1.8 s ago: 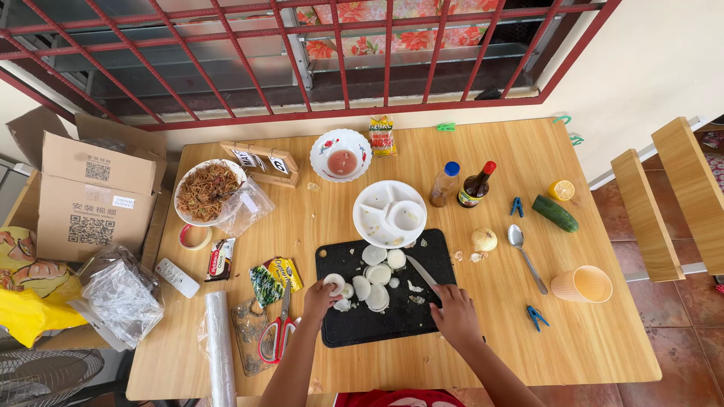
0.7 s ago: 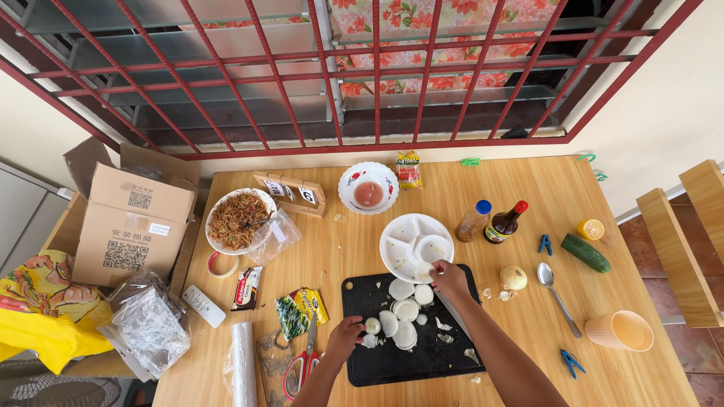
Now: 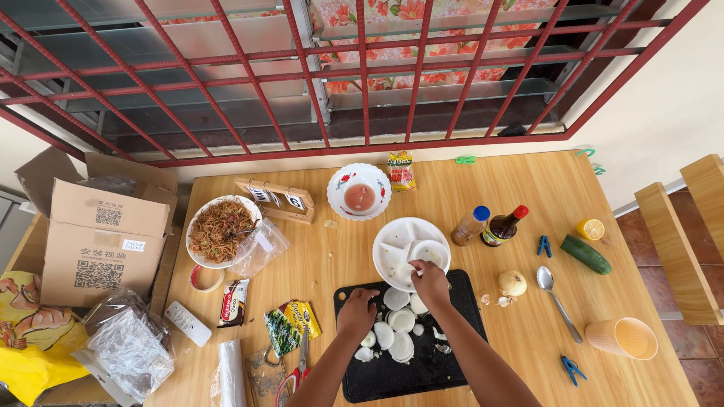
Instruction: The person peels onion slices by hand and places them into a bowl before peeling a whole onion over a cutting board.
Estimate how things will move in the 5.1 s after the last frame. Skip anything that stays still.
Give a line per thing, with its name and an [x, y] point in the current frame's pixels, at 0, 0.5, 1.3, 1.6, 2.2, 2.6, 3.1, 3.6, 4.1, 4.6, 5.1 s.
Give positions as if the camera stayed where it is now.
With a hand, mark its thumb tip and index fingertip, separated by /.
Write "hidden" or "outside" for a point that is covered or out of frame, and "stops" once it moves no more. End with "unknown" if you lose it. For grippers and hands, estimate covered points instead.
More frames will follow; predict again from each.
small onion end slice: [368, 338] [368, 338] [358, 339] [364, 332] [375, 319] [373, 313] [391, 299] [403, 277] [409, 268] [409, 268] hidden
left hand: [372, 306]/[376, 293] [344, 354]/[344, 340] [360, 349]/[350, 332] [359, 353]/[351, 338] [368, 327]/[368, 320] [372, 320]/[368, 312] [386, 296]/[389, 292] [393, 276]/[392, 271] [406, 304]/[386, 288] [394, 300]/[387, 295] [395, 290]/[391, 286]
right hand: [413, 273]/[412, 264] [415, 282]/[420, 271] [368, 349]/[360, 331] [369, 347]/[362, 329] [377, 325]/[371, 317] [375, 314]/[372, 306] [395, 296]/[389, 291] [409, 276]/[406, 266] [409, 303]/[412, 293] [403, 296]/[402, 287] [406, 283]/[406, 279]

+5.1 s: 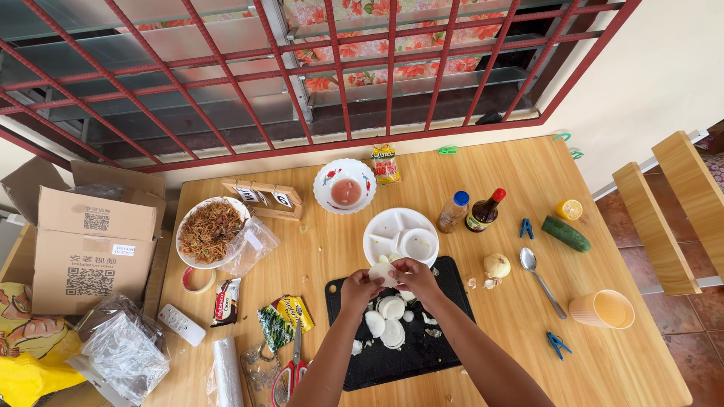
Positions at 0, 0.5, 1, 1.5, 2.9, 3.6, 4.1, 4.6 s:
thin translucent onion slice: [382, 274] [390, 265] [391, 259] [393, 259] [393, 261] stops
left hand: [382, 278]/[378, 275] [388, 268]/[381, 262] [385, 262]/[381, 256] [384, 259]/[382, 255] [389, 258]/[382, 259] [378, 253]/[385, 260] [387, 255]/[390, 264] [359, 251]/[368, 254]
right hand: [391, 271]/[391, 267] [390, 266]/[392, 259] [399, 257]/[393, 252] [398, 258]/[399, 254] [395, 254]/[395, 251] [396, 256]/[396, 251] [397, 259]/[397, 254] [401, 259]/[401, 256]

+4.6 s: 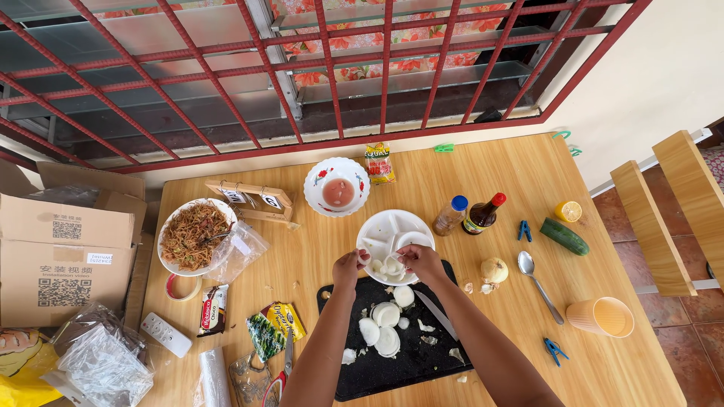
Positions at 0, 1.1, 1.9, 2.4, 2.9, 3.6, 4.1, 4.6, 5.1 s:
oval white onion slice: [369, 330] [371, 327] [370, 301] [380, 255] [376, 243] [374, 240] [385, 253] [385, 253] hidden
round white onion slice: [387, 341] [387, 341] [387, 341] [387, 341] [387, 341] [387, 341] [387, 341] [392, 332] [377, 263]
left hand: [355, 250]/[364, 253] [372, 327]/[370, 305] [380, 308]/[371, 303] [383, 258]/[375, 255] [364, 244]/[360, 240] [371, 241]/[367, 238] [381, 312]/[368, 302] [394, 338]/[381, 330] [375, 264]/[366, 260]
right hand: [399, 258]/[398, 255] [406, 261]/[402, 249] [379, 301]/[377, 293] [390, 254]/[390, 251] [389, 242]/[392, 233] [379, 238]/[375, 233] [406, 270]/[402, 264] [398, 335]/[401, 329] [393, 261]/[392, 256]

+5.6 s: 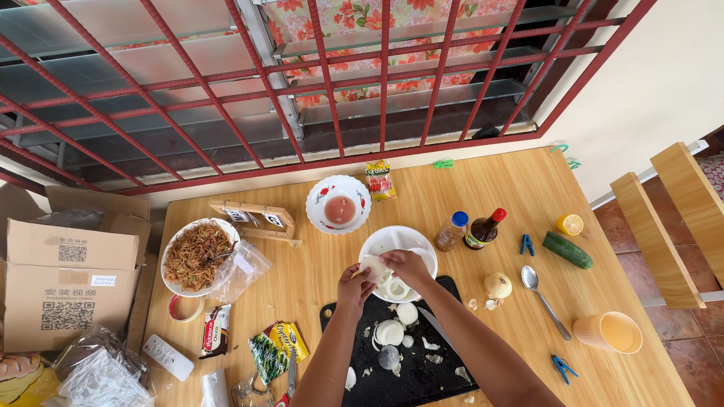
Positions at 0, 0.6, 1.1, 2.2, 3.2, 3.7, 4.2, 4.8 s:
left hand: [368, 268]/[363, 267] [375, 261]/[371, 260] [381, 268]/[372, 261] [377, 264]/[374, 263] [376, 270]/[375, 266] [367, 271]/[370, 269] [354, 333]/[351, 326] [383, 361]/[371, 344]
right hand: [383, 260]/[384, 257] [383, 263]/[385, 254] [386, 267]/[389, 260] [388, 265]/[392, 258] [386, 271]/[389, 261] [383, 265]/[389, 261] [402, 297]/[399, 287] [397, 360]/[395, 337]

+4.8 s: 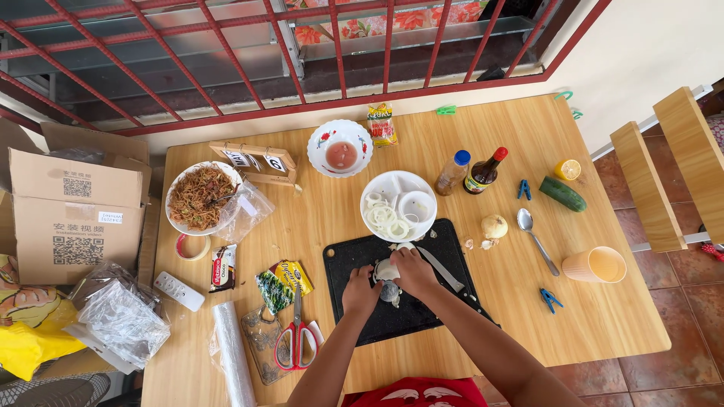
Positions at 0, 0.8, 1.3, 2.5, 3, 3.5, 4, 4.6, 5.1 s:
thick white onion slice: [387, 270] [392, 260] [392, 258] [389, 191] [391, 194] [390, 194] [394, 194] [390, 201] [385, 202]
left hand: [381, 283]/[370, 269] [386, 273]/[374, 249] [393, 269]/[383, 253] [386, 193]/[383, 184] [389, 194]/[386, 191] [389, 196]/[381, 196] [392, 195]/[387, 193] [388, 205]/[382, 197] [385, 213]/[374, 200]
right hand: [395, 282]/[393, 262] [395, 237]/[395, 235] [396, 261]/[395, 244] [391, 194]/[394, 185] [393, 196]/[395, 190] [394, 190]/[395, 186] [392, 198]/[394, 189] [395, 193]/[394, 190] [403, 194]/[394, 186]

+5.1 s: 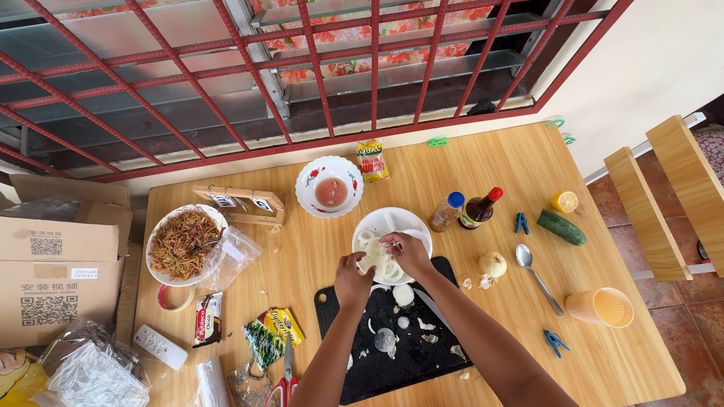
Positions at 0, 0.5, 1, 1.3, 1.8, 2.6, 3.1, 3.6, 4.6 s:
thick white onion slice: [374, 256] [380, 257] [373, 253] [377, 248] [378, 243] [374, 242] [376, 244] [377, 239] [377, 231]
left hand: [375, 269]/[363, 256] [376, 273]/[366, 262] [368, 259]/[364, 257] [368, 252]/[365, 249] [378, 250]/[370, 243] [367, 246]/[367, 241] [372, 245]/[370, 241] [374, 240]/[374, 235] [378, 237]/[370, 229]
right hand: [392, 248]/[383, 239] [403, 251]/[400, 238] [381, 254]/[378, 241] [388, 242]/[389, 238] [388, 236]/[387, 235] [386, 239]/[390, 226] [378, 244]/[378, 235] [382, 233]/[380, 230] [385, 237]/[388, 230]

